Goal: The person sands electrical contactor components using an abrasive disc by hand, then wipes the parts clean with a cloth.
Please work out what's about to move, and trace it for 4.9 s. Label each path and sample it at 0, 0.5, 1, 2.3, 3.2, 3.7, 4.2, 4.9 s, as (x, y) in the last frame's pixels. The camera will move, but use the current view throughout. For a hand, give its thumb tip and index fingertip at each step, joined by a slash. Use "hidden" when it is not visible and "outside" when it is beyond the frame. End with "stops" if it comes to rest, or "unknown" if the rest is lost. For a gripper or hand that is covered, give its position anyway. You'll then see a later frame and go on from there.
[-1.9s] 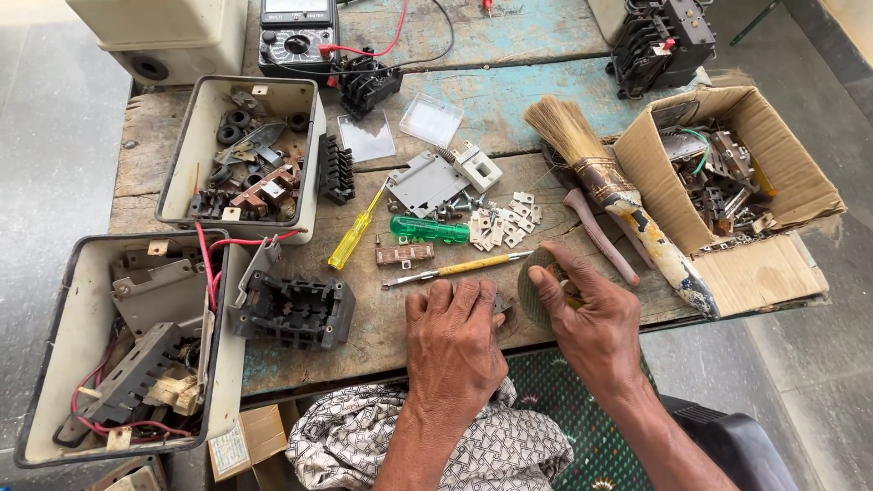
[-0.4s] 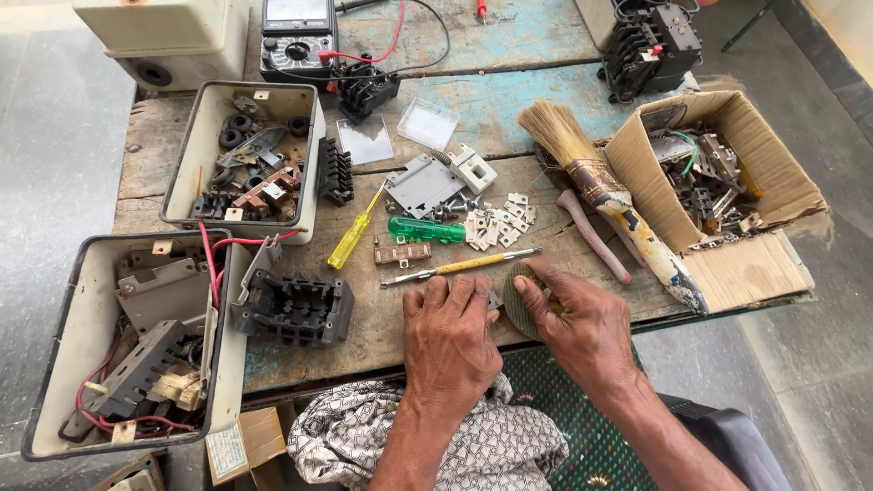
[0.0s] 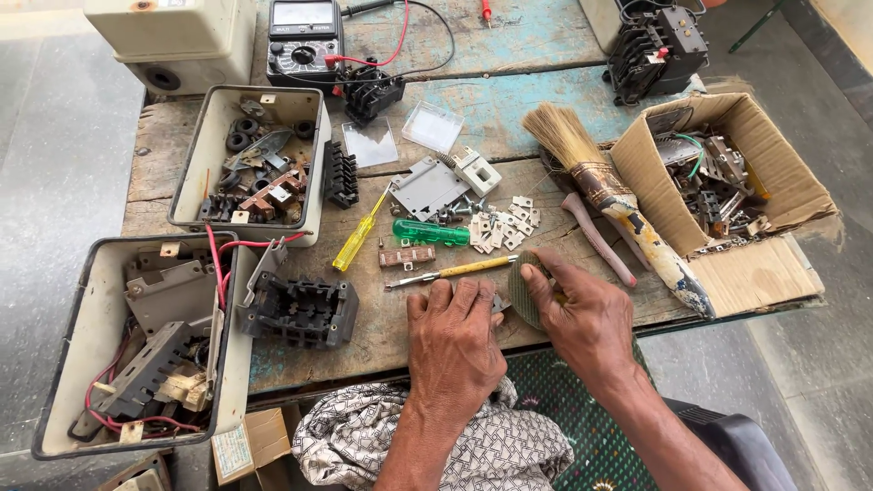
broken abrasive disc: (527, 289) (527, 291) (522, 294) (539, 278) (580, 295) stops
rusty E-shaped iron core: (498, 307) (499, 308) (497, 308) (484, 309) (483, 312) (494, 306) (465, 289) (536, 282)
white patterned cloth: (436, 439) (436, 439) (436, 439) (436, 439) (469, 447) (471, 447) (484, 397) (466, 421)
left hand: (490, 316)/(487, 287) (495, 318)/(487, 290) (491, 317)/(488, 296) (478, 335)/(468, 284) (468, 394)/(467, 379) (485, 333)/(471, 298) (460, 289)/(471, 276) (534, 283)/(534, 269)
right hand: (527, 276)/(539, 256) (526, 275)/(537, 253) (524, 282)/(531, 256) (544, 277)/(554, 244) (489, 371)/(483, 367) (500, 394)/(498, 383) (553, 319)/(534, 317) (554, 281)/(534, 260)

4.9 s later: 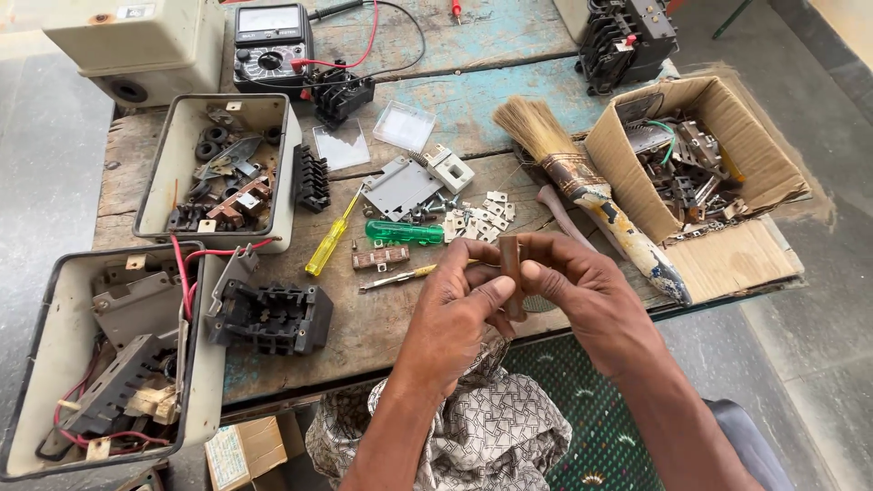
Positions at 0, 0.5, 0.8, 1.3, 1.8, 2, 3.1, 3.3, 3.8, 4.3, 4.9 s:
broken abrasive disc: (537, 300) (537, 300) (551, 287) (568, 271) (549, 257) (556, 266) (524, 252) (516, 265) (513, 256) (518, 251) (517, 248)
rusty E-shaped iron core: (511, 276) (557, 263) (565, 255) (609, 270) (605, 267) (599, 266) (547, 242) (538, 238) hidden hidden hidden
left hand: (509, 276)/(510, 262) (551, 270)/(553, 245) (547, 253)/(536, 238) (541, 279)/(508, 242) (568, 325)/(546, 303) (549, 320)/(526, 262) (523, 313)/(514, 264) (531, 313)/(515, 268) stops
right hand: (529, 273)/(510, 253) (575, 255)/(565, 227) (592, 247)/(575, 232) (630, 251)/(616, 237) (597, 256)/(601, 232) (576, 268)/(586, 238) (538, 288)/(542, 264) (532, 235)/(539, 219) (537, 254)/(540, 237) (547, 282)/(553, 262) (547, 259)/(552, 238)

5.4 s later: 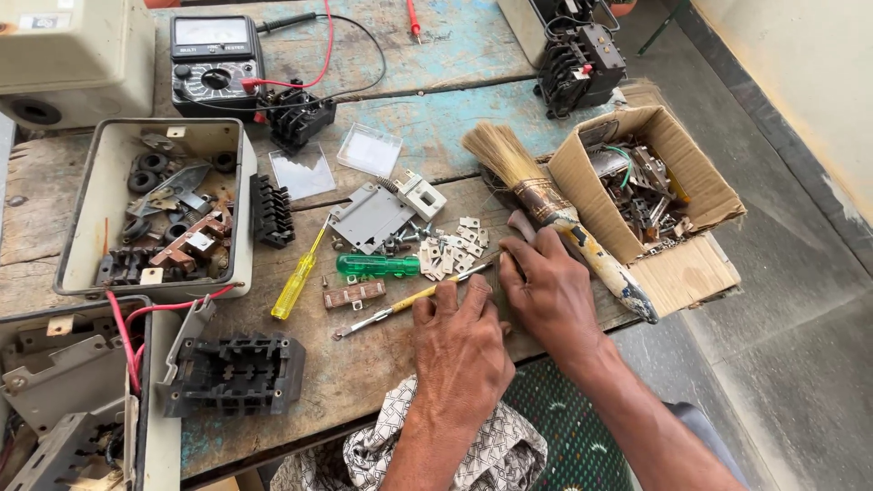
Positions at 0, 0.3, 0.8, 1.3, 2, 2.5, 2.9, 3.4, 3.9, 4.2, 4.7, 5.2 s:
broken abrasive disc: (498, 293) (508, 283) (503, 291) (499, 283) (502, 280) (496, 287) (497, 285) (498, 284) (495, 288) (506, 279) (518, 272) (518, 272)
rusty E-shaped iron core: hidden hidden hidden hidden hidden hidden hidden hidden hidden (528, 296) (549, 332) (547, 330)
left hand: (502, 332)/(488, 313) (496, 350)/(492, 314) (501, 338)/(492, 308) (500, 335)/(490, 306) (494, 331)/(490, 309) (487, 332)/(487, 308) (493, 332)/(490, 301) (486, 332)/(486, 307) (484, 327)/(487, 296) (489, 325)/(488, 305) (564, 385)/(523, 290) (584, 374)/(520, 291)
right hand: (502, 259)/(505, 239) (516, 302)/(518, 280) (516, 279)/(517, 259) (507, 263)/(512, 244) (515, 299)/(516, 278) (507, 275)/(506, 258) (509, 287)/(508, 268) (506, 273)/(506, 255) (500, 261)/(500, 240) (527, 311)/(524, 286) (560, 313)/(527, 293) (563, 332)/(535, 307)

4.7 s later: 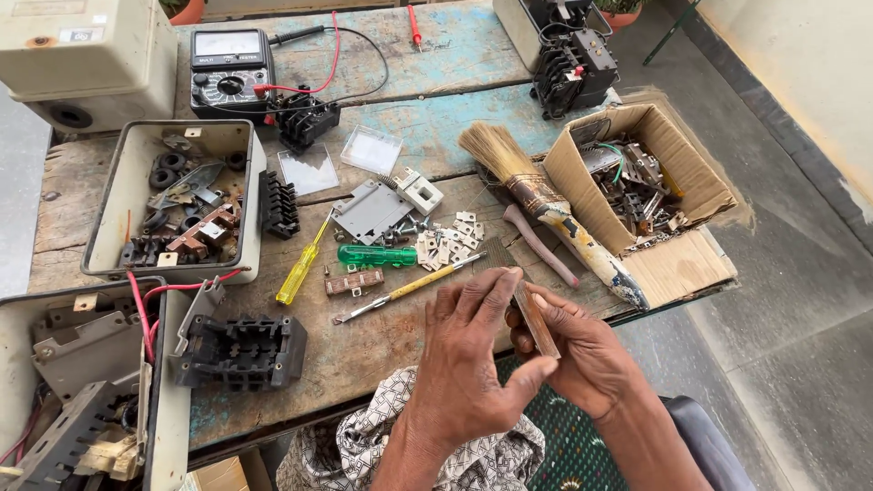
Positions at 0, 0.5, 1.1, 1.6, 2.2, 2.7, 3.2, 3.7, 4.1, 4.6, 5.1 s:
broken abrasive disc: (502, 261) (502, 261) (509, 276) (495, 278) (494, 267) (488, 275) (487, 274) (492, 267) (485, 265) (498, 275) (498, 275)
rusty E-shaped iron core: (533, 319) (530, 316) (545, 287) (510, 256) (512, 278) (506, 254) (500, 252) (513, 279) (503, 263) (537, 313) (511, 344)
left hand: (544, 366)/(504, 276) (563, 355)/(503, 278) (495, 323)/(489, 280) (496, 334)/(492, 294) (504, 337)/(498, 287) (499, 344)/(493, 302) (500, 339)/(493, 295) (505, 337)/(496, 296) (496, 336)/(489, 293) (469, 366)/(450, 317) (417, 397)/(418, 387)
right hand: (546, 302)/(515, 285) (547, 318)/(522, 297) (537, 281)/(548, 266) (503, 264)/(518, 250) (505, 281)/(521, 268) (496, 257)/(513, 250) (494, 259)/(514, 252) (507, 283)/(522, 275) (498, 267)/(513, 259) (556, 281)/(520, 288) (524, 312)/(486, 317)

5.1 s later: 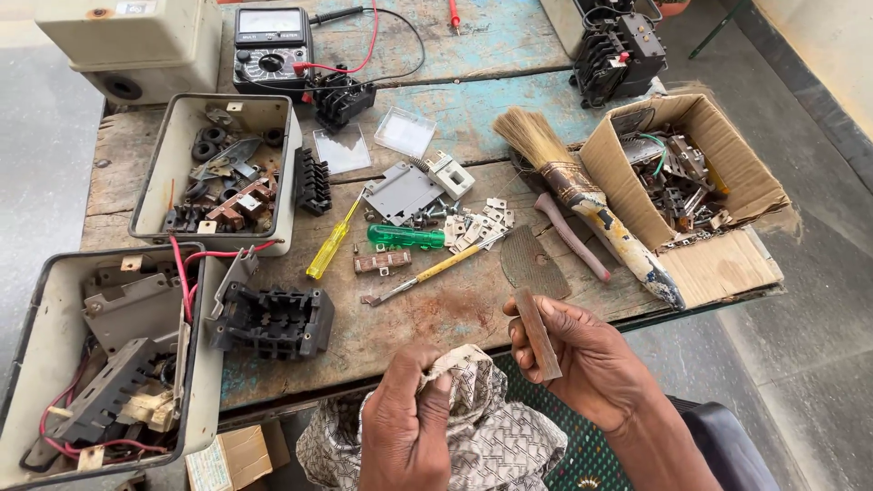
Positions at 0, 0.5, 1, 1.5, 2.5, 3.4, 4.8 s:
broken abrasive disc: (532, 266) (532, 266) (519, 262) (507, 257) (523, 253) (511, 276) (511, 276)
rusty E-shaped iron core: (537, 336) (568, 293) (531, 269) hidden hidden (494, 336) (485, 360)
white patterned cloth: (467, 423) (425, 413) (425, 413) (425, 413) (425, 413) (430, 430) (372, 457)
left hand: (441, 379)/(442, 370) (526, 378)/(503, 341) (511, 315)/(508, 282) (515, 318)/(512, 275) (506, 321)/(508, 275) (493, 402)/(486, 390) (476, 341)/(477, 347)
right hand: (553, 304)/(513, 307) (567, 283)/(571, 256) (535, 262)/(540, 253) (518, 242)/(534, 239) (535, 292)/(542, 279) (505, 318)/(486, 321) (495, 342)/(470, 341)

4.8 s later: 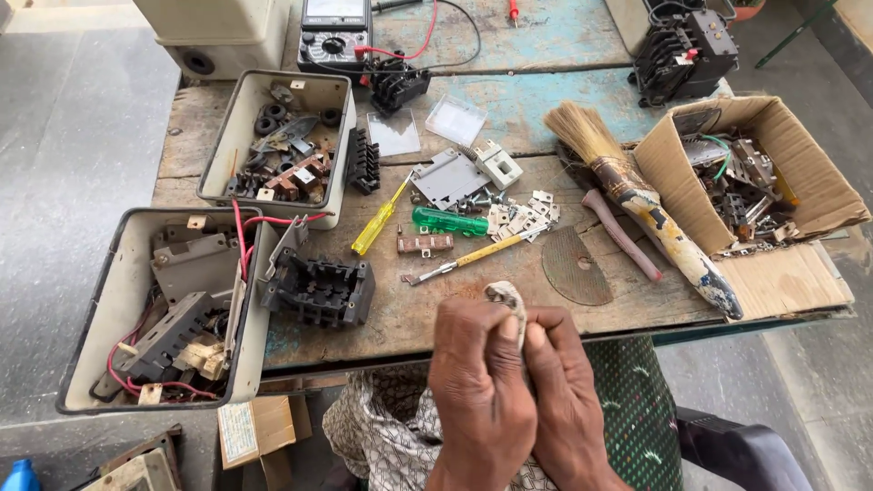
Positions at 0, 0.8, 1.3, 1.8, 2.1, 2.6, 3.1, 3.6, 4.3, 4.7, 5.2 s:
rusty E-shaped iron core: (525, 348) (538, 369) (520, 384) (498, 331) (488, 326) (500, 344) (511, 343) (517, 340) (535, 334) (542, 348) (552, 365)
white patterned cloth: (416, 423) (423, 418) (418, 425) (462, 426) (476, 423) (494, 425) (513, 432) (520, 432) (450, 433) (453, 427) (460, 414)
left hand: (518, 326)/(519, 332) (524, 320)/(521, 330) (495, 297)/(494, 310) (488, 324)/(506, 307) (476, 320)/(496, 310) (486, 332)/(498, 302) (503, 329)/(501, 289) (508, 318)/(487, 276) (548, 357)/(520, 284) (551, 364)/(559, 317) (556, 382)/(574, 350)
right hand: (537, 330)/(510, 328) (555, 322)/(527, 314) (530, 350)/(505, 352) (531, 339)/(531, 274) (515, 346)/(507, 307) (557, 303)/(560, 290) (572, 319)/(582, 303) (565, 339)/(569, 321) (558, 338)/(554, 314) (538, 317)/(538, 297) (546, 258)/(549, 245)

